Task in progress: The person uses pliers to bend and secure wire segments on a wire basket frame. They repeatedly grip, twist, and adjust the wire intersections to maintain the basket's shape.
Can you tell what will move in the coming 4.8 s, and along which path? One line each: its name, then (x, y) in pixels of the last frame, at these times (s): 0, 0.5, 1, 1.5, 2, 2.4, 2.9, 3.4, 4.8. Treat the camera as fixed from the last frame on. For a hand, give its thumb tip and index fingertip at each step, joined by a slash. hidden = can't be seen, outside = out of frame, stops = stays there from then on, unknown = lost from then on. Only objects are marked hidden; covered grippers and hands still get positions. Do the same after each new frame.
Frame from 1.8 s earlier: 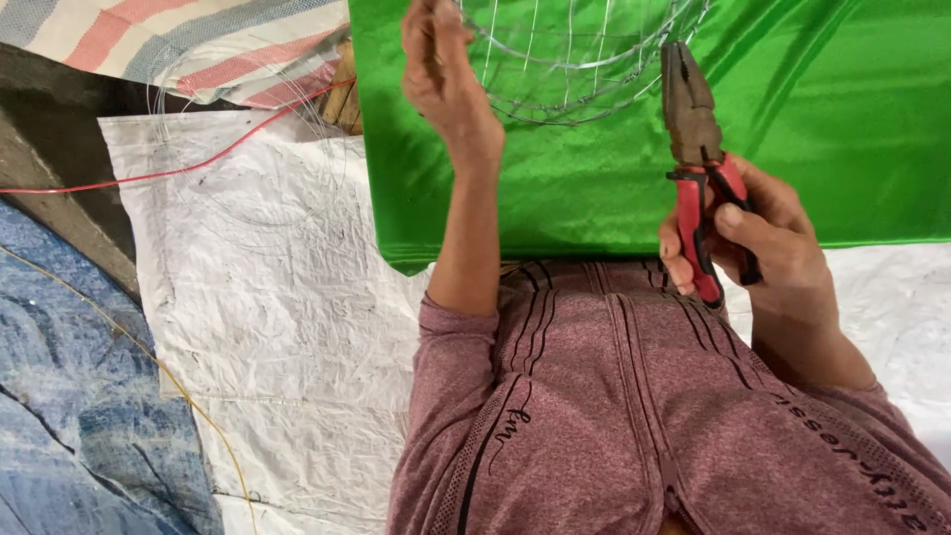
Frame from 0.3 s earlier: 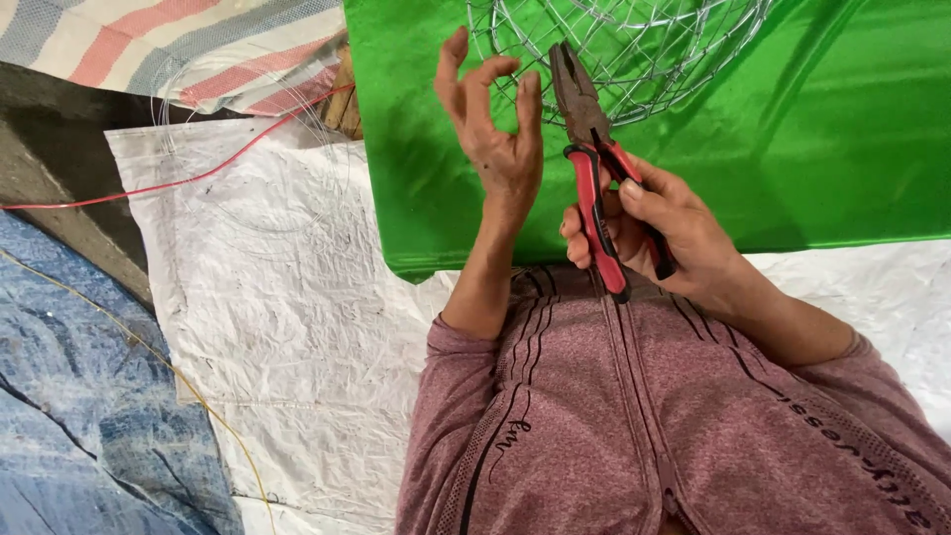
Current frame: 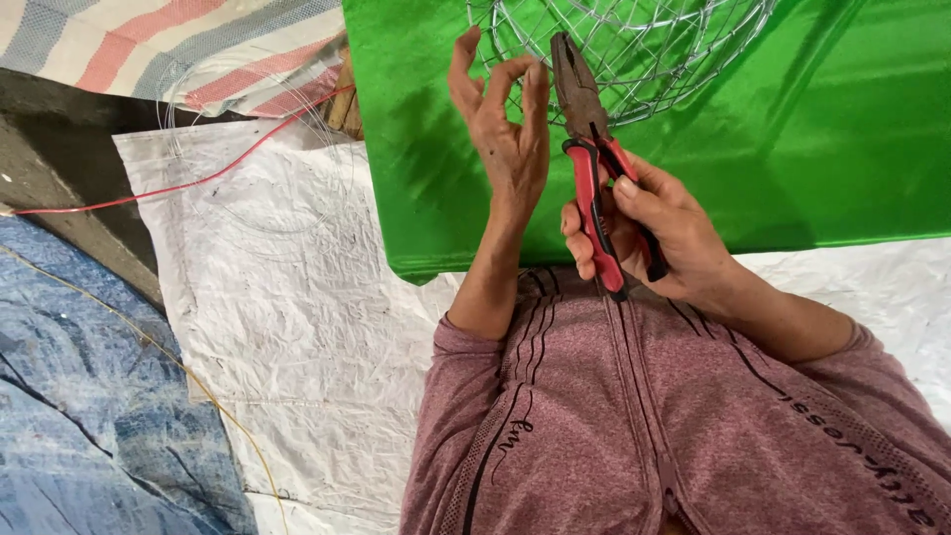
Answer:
red and black pliers: (591, 140) (596, 145) (656, 183) (644, 171) (644, 163) (651, 177) (607, 185) (598, 168) (640, 178)
wire basket frame: (621, 42) (618, 46) (620, 57) (622, 56) (624, 59) (613, 73) (613, 81) (612, 80) (605, 77)
left hand: (534, 73)/(537, 67) (532, 69)/(532, 77) (558, 137)/(548, 115) (570, 122)/(560, 94) (591, 105)/(577, 123) (563, 118)/(557, 111) (541, 119)/(539, 96) (544, 111)/(550, 110) (595, 133)/(586, 102)
right hand: (614, 187)/(577, 168) (618, 192)/(584, 179) (665, 225)/(643, 211) (666, 218)/(632, 205) (659, 202)/(638, 198) (666, 223)/(635, 208) (629, 223)/(602, 213) (617, 203)/(595, 192) (659, 219)/(628, 201)

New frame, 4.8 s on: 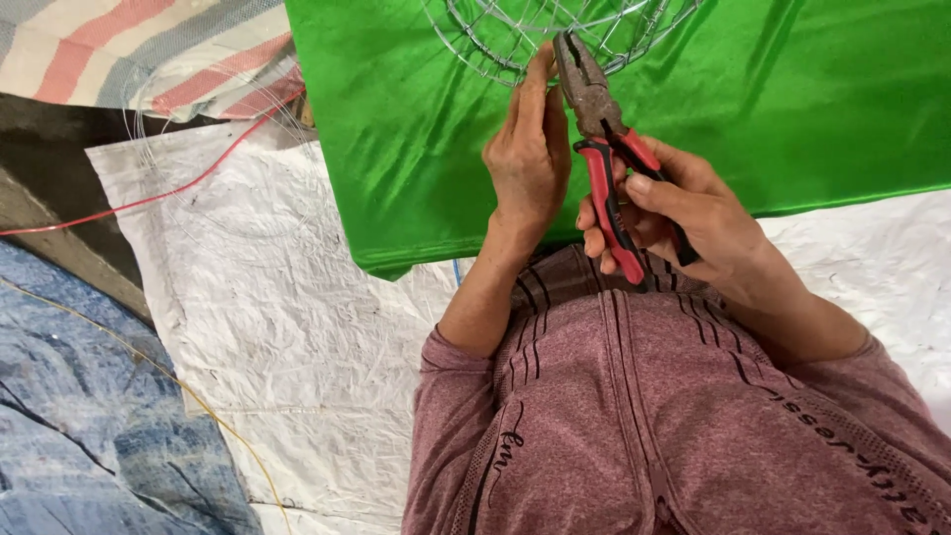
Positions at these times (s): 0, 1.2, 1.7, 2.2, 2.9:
red and black pliers: (605, 137) (648, 150) (642, 133) (645, 136) (606, 186)
left hand: (559, 95)/(544, 58) (568, 107)/(556, 80) (590, 81)/(586, 44) (590, 77)/(593, 50) (612, 211)/(613, 151)
right hand: (629, 182)/(595, 165) (668, 200)/(636, 190) (662, 182)/(629, 171) (657, 181)/(635, 165) (621, 226)/(612, 203)

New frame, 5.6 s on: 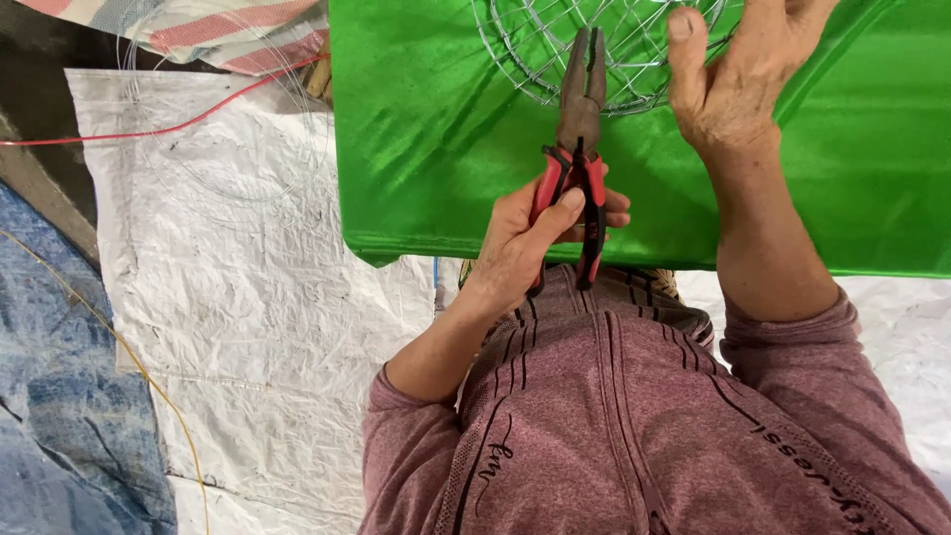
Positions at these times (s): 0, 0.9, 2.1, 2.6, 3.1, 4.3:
red and black pliers: (576, 152) (580, 119) (549, 131) (549, 119) (544, 114) (489, 116)
left hand: (578, 198)/(606, 173) (591, 168)/(604, 153) (551, 174)/(568, 162) (549, 161)/(570, 148) (545, 157)/(567, 148) (495, 155)/(513, 148)

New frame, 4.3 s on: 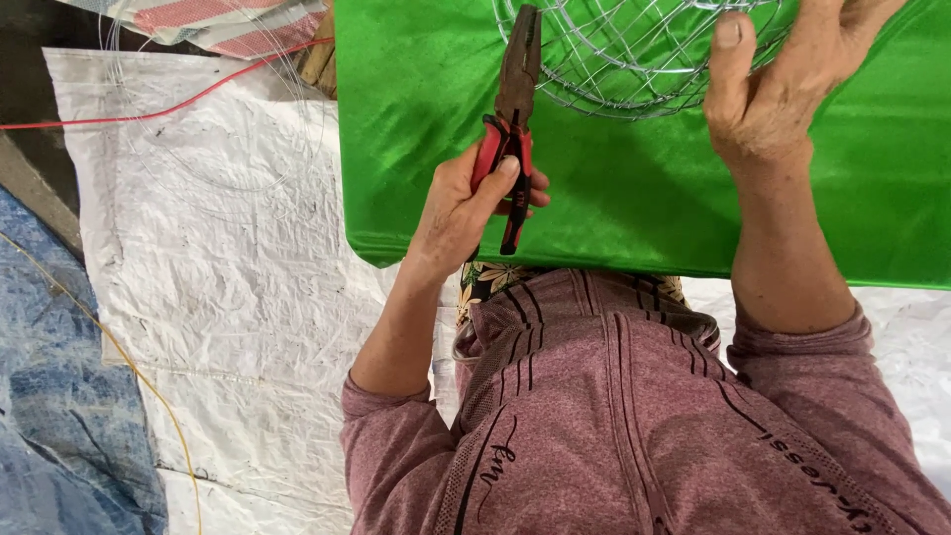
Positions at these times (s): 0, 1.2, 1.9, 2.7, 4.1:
red and black pliers: (510, 122) (474, 85) (470, 87) (473, 72) outside
wire basket frame: (639, 39) (644, 31) (645, 27) (656, 20) hidden
left hand: (516, 164)/(533, 155) (474, 121)/(501, 118) (473, 121)/(495, 119) (476, 106)/(492, 116) (457, 13)/outside

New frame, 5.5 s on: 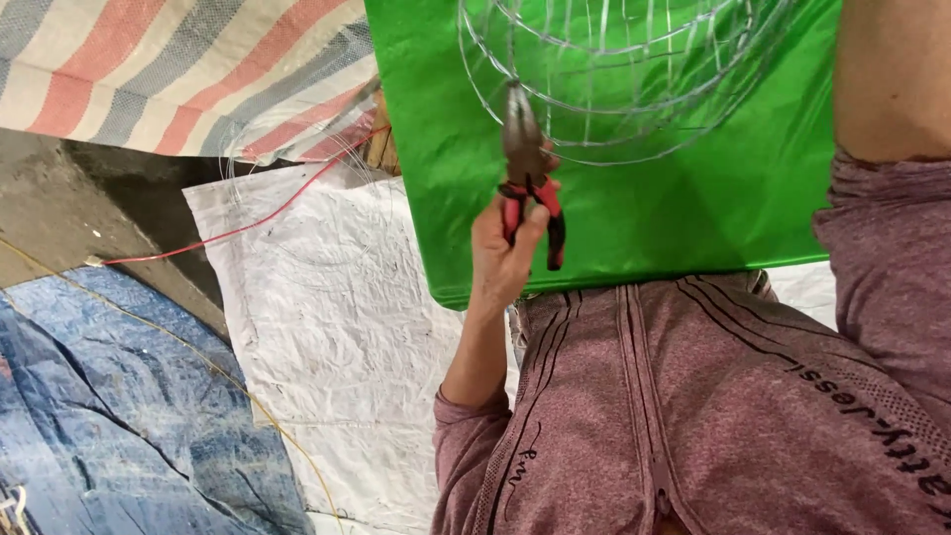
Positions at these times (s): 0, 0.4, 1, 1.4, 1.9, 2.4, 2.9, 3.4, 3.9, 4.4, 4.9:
red and black pliers: (529, 180) (571, 187) (576, 209) (590, 194) (601, 205) (610, 193) (609, 193) (574, 206) (538, 169) (543, 163) (550, 158)
wire basket frame: (624, 56) (623, 65) (621, 77) (620, 84) (622, 89) (618, 91) (617, 94) (629, 85) (646, 67) stops
left hand: (546, 205)/(553, 191) (581, 212)/(577, 180) (584, 241)/(607, 223) (600, 230)/(625, 209) (612, 243)/(635, 222) (624, 229)/(646, 205) (620, 219)/(643, 204) (587, 239)/(610, 214) (546, 201)/(575, 175) (552, 194)/(579, 170) (560, 192)/(584, 168)

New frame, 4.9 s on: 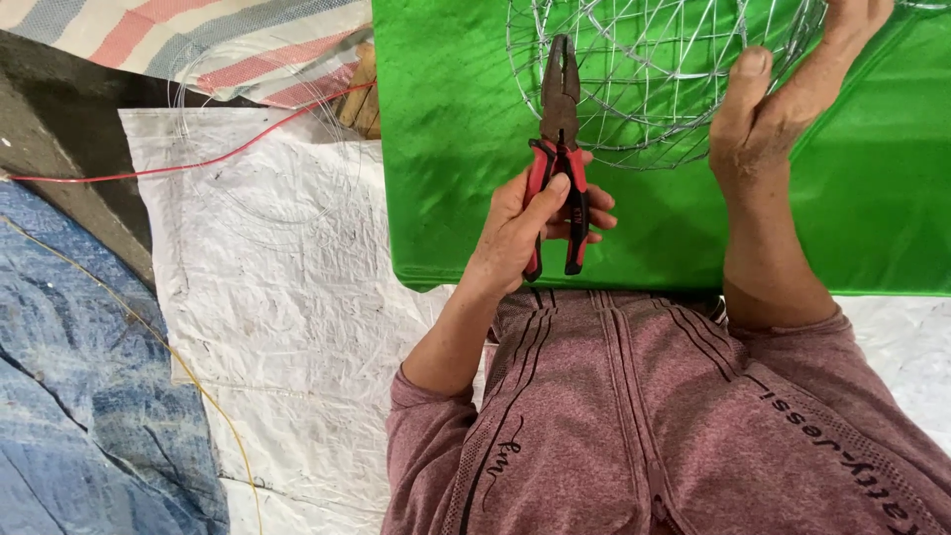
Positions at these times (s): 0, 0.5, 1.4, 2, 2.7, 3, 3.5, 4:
red and black pliers: (559, 144) (555, 145) (516, 112) (513, 88) (514, 102) (489, 137) (491, 129) (491, 126)
wire basket frame: (660, 67) (656, 72) (658, 54) (660, 43) (658, 55) (657, 63) (657, 61) (656, 69)
left hand: (565, 182)/(591, 162) (561, 176)/(589, 165) (512, 151)/(539, 140) (515, 124)/(533, 128) (512, 138)/(535, 137) (489, 166)/(515, 161) (492, 157)/(510, 162) (494, 152)/(504, 164)
right hand: (763, 52)/(860, 9) (757, 53)/(853, 11) (767, 31)/outside (773, 29)/outside (765, 42)/outside (768, 42)/(865, 1) (773, 38)/outside (773, 41)/(863, 7)

